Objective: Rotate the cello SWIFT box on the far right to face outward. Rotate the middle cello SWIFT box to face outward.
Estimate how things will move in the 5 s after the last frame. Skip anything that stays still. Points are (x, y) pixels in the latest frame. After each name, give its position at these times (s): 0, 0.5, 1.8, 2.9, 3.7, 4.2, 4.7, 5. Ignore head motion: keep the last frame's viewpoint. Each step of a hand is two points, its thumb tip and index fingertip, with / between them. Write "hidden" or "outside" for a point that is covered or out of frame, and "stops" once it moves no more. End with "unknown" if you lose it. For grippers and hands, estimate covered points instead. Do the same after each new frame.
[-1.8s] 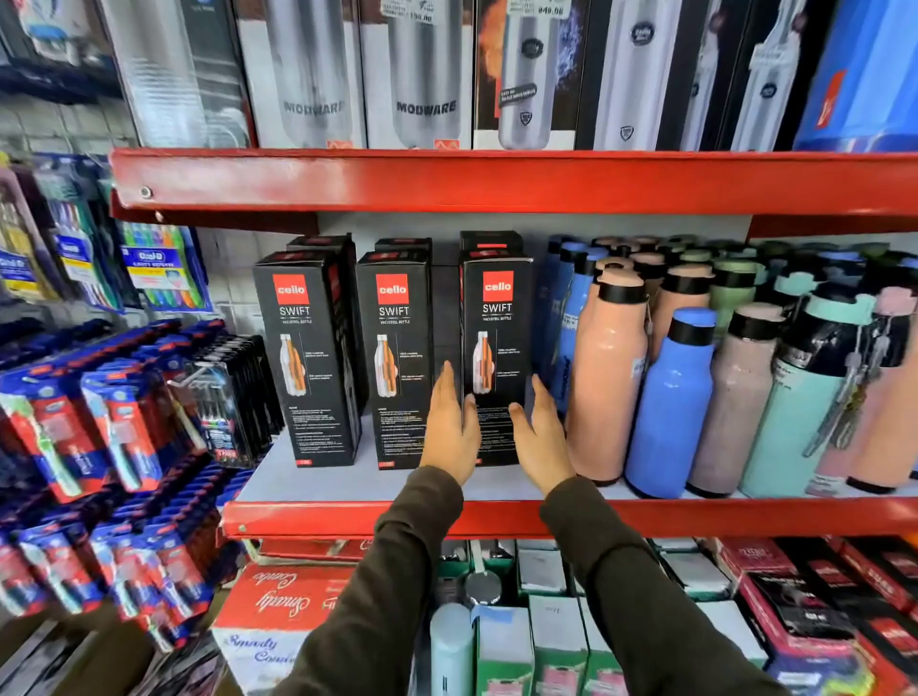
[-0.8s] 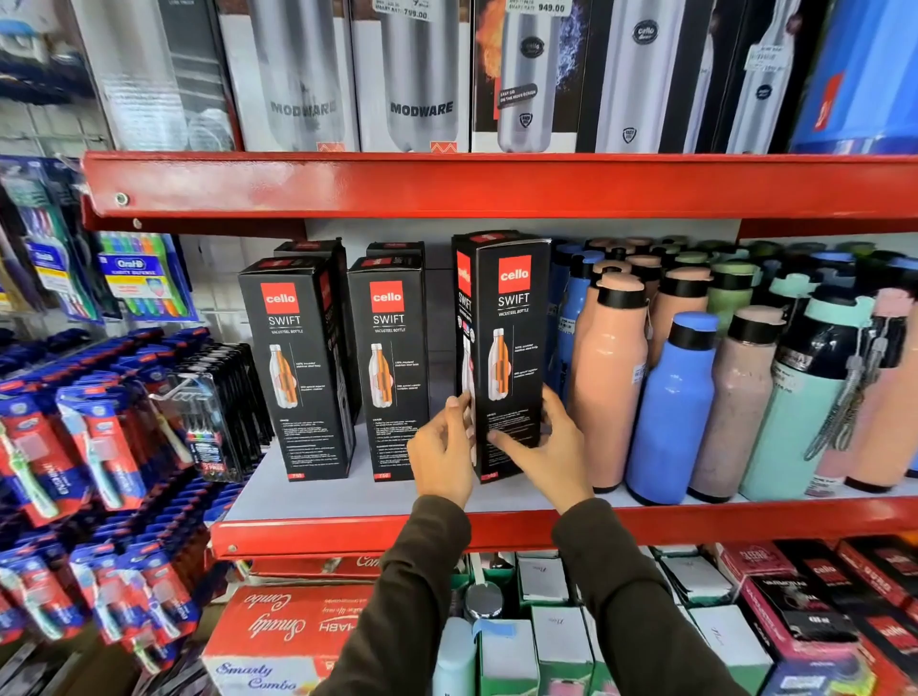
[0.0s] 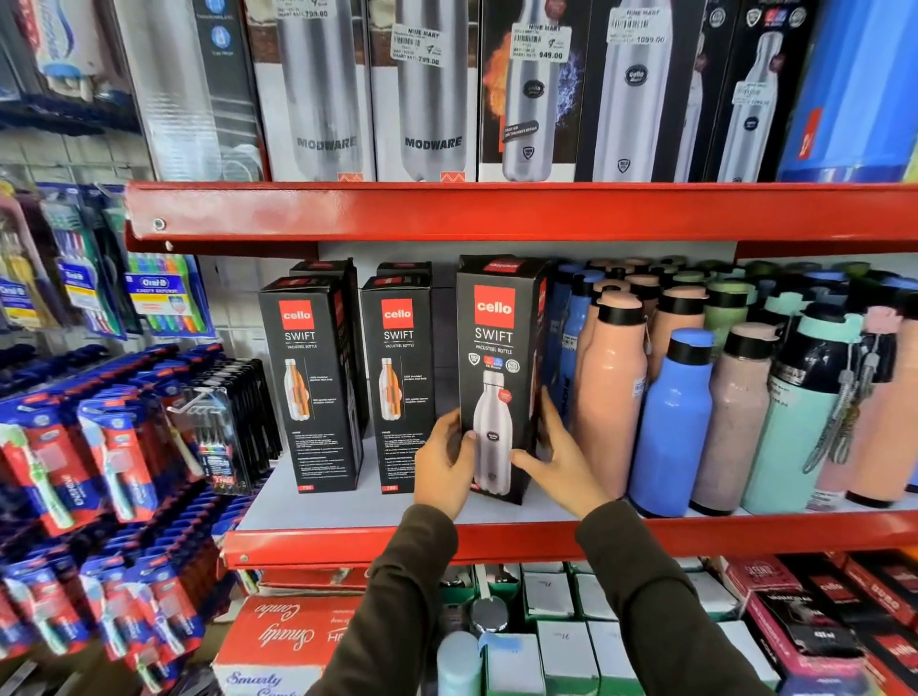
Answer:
black cello SWIFT bottle box: (402, 385) (402, 385) (402, 385) (403, 381) (405, 369) (383, 369) (399, 378) (400, 379)
left hand: (470, 437)/(466, 414) (474, 438)/(472, 411) (444, 436)/(443, 410) (370, 430)/(372, 414) (366, 432)/(360, 404) (369, 444)/(365, 420) (371, 452)/(370, 425) (373, 452)/(370, 427)
right hand: (507, 455)/(537, 385) (518, 441)/(531, 386) (503, 440)/(511, 431) (424, 439)/(438, 421) (389, 451)/(426, 406) (412, 440)/(429, 391) (422, 445)/(432, 400) (421, 447)/(433, 412)

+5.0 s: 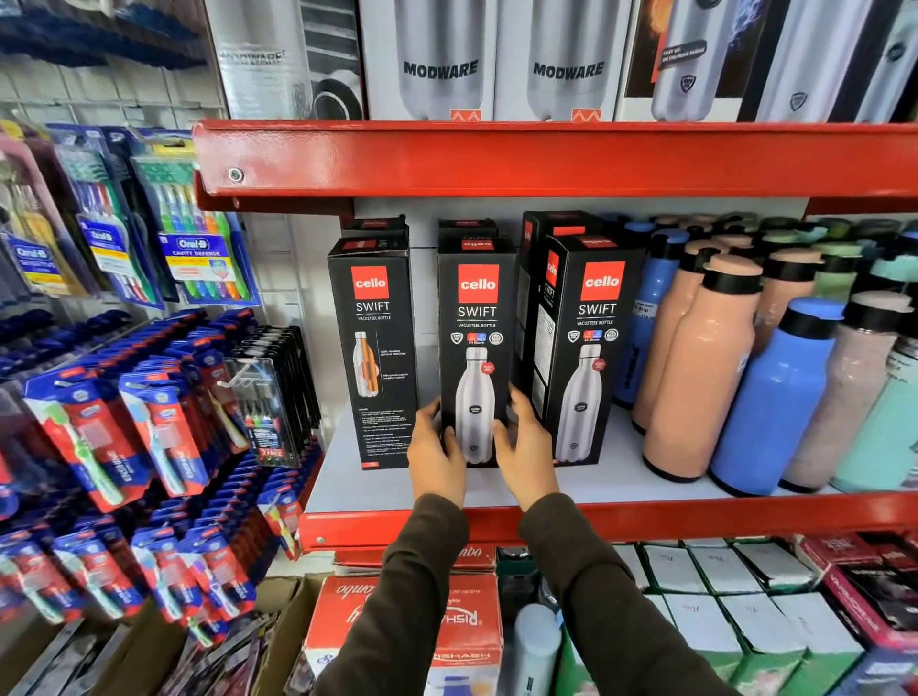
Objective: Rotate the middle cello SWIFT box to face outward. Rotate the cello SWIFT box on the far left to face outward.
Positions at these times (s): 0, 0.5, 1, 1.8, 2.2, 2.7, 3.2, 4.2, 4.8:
black cello SWIFT bottle box: (377, 354) (377, 354) (382, 354) (361, 342) (354, 351) (359, 352) (373, 354) (359, 377) (353, 384)
left hand: (447, 431)/(441, 403) (427, 431)/(425, 406) (353, 416)/(344, 390) (304, 406)/(336, 392) (309, 410)/(317, 389) (328, 417)/(329, 393) (345, 419)/(342, 395) (327, 450)/(325, 435) (316, 467)/(311, 447)
right hand: (498, 425)/(507, 387) (475, 427)/(482, 413) (408, 420)/(419, 384) (346, 428)/(391, 375) (343, 425)/(390, 372) (372, 423)/(401, 371) (392, 420)/(406, 372) (390, 451)/(398, 418) (400, 457)/(412, 424)

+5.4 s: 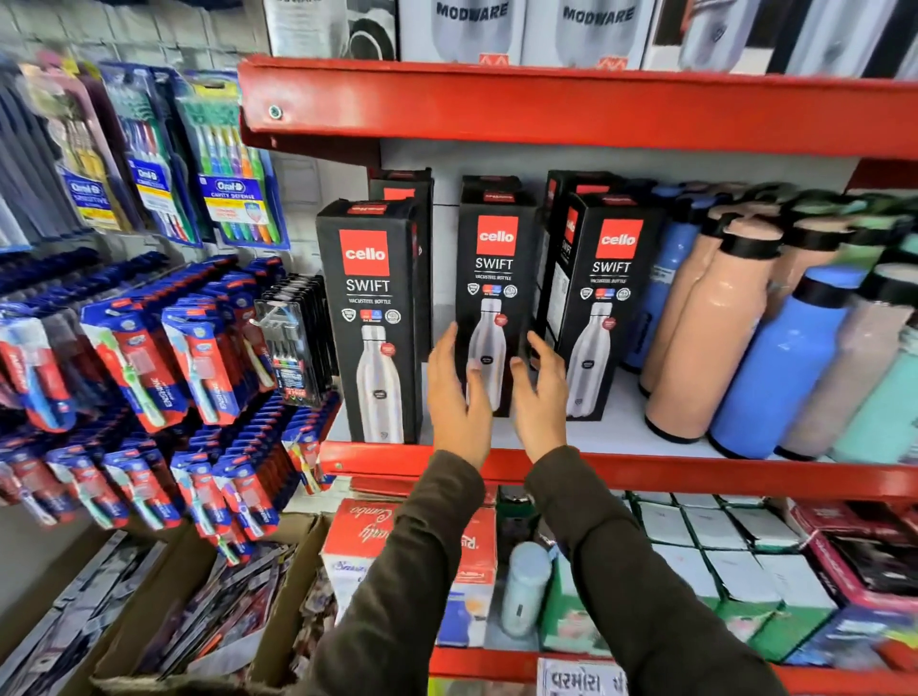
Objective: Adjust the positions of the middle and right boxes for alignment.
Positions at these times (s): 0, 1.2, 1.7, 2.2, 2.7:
black cello SWIFT bottle box: (493, 304) (498, 326) stops
left hand: (469, 360)/(455, 326) (459, 381)/(453, 372) (459, 397)/(448, 377) (586, 390)/(573, 356) (566, 371)/(556, 366)
right hand: (515, 361)/(526, 335) (522, 390)/(527, 369) (533, 398)/(532, 380) (617, 377)/(635, 354) (616, 367)/(616, 361)

